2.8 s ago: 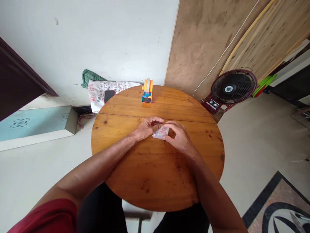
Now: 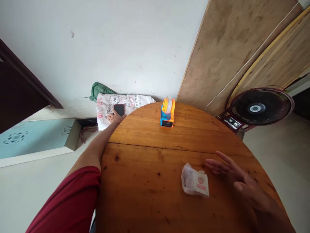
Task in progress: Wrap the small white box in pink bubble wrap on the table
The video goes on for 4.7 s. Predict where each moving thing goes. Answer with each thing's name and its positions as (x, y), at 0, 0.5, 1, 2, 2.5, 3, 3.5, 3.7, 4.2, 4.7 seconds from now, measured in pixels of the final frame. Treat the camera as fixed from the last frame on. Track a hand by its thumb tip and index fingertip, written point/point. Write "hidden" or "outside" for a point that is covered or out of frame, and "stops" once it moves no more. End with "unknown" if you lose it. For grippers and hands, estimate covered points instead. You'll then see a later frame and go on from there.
smartphone in red case: (119, 110) (118, 114) (80, 133) (226, 194) (205, 183) (206, 182) (181, 163) (170, 156) (177, 158) (178, 157)
left hand: (130, 114)/(115, 112) (126, 114)/(119, 114) (80, 143)/(90, 132) (217, 192)/(208, 178) (188, 178)/(192, 170) (193, 188)/(193, 180) unknown
right hand: (234, 178)/(216, 151) (231, 173)/(216, 150) (236, 170)/(224, 152) (256, 218)/(233, 181) outside/(270, 229) outside/(246, 204) (251, 187)/(252, 164) (245, 168)/(232, 153) (227, 158)/(213, 150) (225, 157)/(211, 151)

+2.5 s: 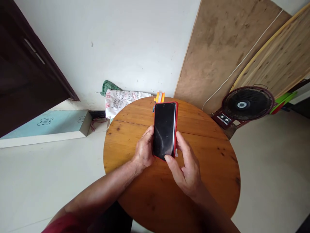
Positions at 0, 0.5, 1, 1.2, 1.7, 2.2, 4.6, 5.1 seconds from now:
smartphone in red case: (165, 131) (167, 132) (155, 123) (150, 119) (154, 121) (155, 121) (123, 105) (123, 105)
right hand: (168, 156)/(178, 132) (172, 155)/(180, 135) (194, 137)/(199, 126) (199, 131)/(196, 126) (194, 130)/(189, 129) (193, 130)/(187, 129) (190, 131)/(186, 132) (184, 136)/(182, 134)

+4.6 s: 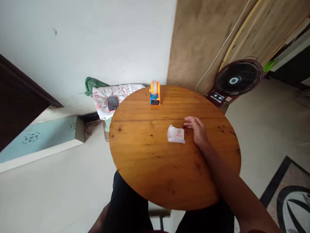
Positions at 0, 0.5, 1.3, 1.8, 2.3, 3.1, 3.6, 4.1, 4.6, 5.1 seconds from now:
small white box with red logo: (179, 135) (179, 135) (181, 135) (184, 137) (189, 139) (186, 149) (187, 150) (185, 147) (183, 134) (183, 134)
pink bubble wrap sheet: (176, 135) (176, 135) (178, 135) (181, 135) (187, 135) (186, 139) (182, 141) (180, 137) (184, 132) (182, 133)
right hand: (192, 117)/(188, 118) (188, 123)/(186, 121) (183, 134)/(182, 133) (190, 124)/(188, 126) (198, 118)/(196, 119) (200, 115)/(198, 117) (185, 127)/(186, 127) (187, 124)/(187, 125) (193, 119)/(190, 121) (193, 119)/(188, 120)

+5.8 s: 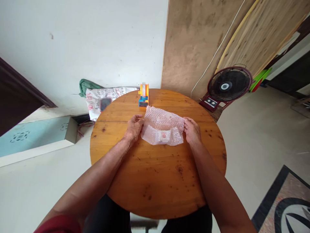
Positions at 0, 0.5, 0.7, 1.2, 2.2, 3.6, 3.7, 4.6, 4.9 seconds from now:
small white box with red logo: (164, 136) (164, 136) (164, 136) (164, 136) (164, 136) (197, 131) stops
pink bubble wrap sheet: (163, 127) (162, 130) (160, 129) (162, 129) (160, 142) (155, 139) stops
left hand: (146, 120)/(143, 117) (156, 127)/(156, 125) (154, 129)/(154, 124) (156, 126)/(156, 127) (161, 135)/(162, 131) (163, 146)/(169, 136) (163, 148)/(169, 136) (163, 141)/(163, 136) (162, 145)/(162, 132)
right hand: (185, 119)/(184, 119) (173, 140)/(167, 144) (163, 140)/(157, 140) (178, 120)/(172, 126) (165, 143)/(163, 133) (145, 149)/(146, 136) (146, 141)/(149, 131) (170, 127)/(169, 123) (170, 129)/(170, 123)

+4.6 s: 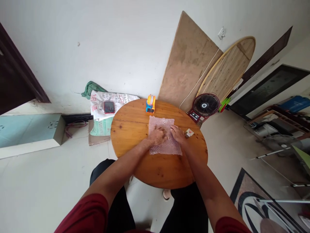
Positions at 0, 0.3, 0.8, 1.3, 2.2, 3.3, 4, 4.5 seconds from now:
small white box with red logo: (189, 133) (189, 133) (189, 133) (189, 133) (189, 133) (164, 132) (171, 131) (170, 132)
left hand: (169, 137)/(167, 135) (167, 141)/(166, 133) (166, 146)/(166, 133) (165, 147)/(165, 134) unknown
right hand: (172, 129)/(170, 127) (172, 131)/(171, 127) (173, 131)/(172, 127) (174, 132)/(172, 127) (180, 131)/(176, 127) (165, 136)/(163, 128) (170, 133)/(170, 129) unknown

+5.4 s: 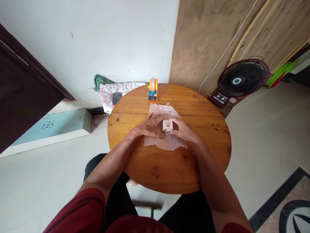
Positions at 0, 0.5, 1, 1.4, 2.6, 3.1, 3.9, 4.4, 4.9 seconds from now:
pink bubble wrap sheet: (165, 129) (165, 129) (165, 129) (165, 129) (165, 129) (171, 123) (170, 123) (170, 122) (170, 119)
left hand: (162, 137)/(167, 117) (162, 137)/(166, 119) (161, 137)/(167, 120) (159, 129)/(167, 118) (161, 156)/(164, 143) (168, 126)/(165, 126) (172, 127)/(165, 126) (171, 127)/(165, 125) (171, 127)/(166, 123)

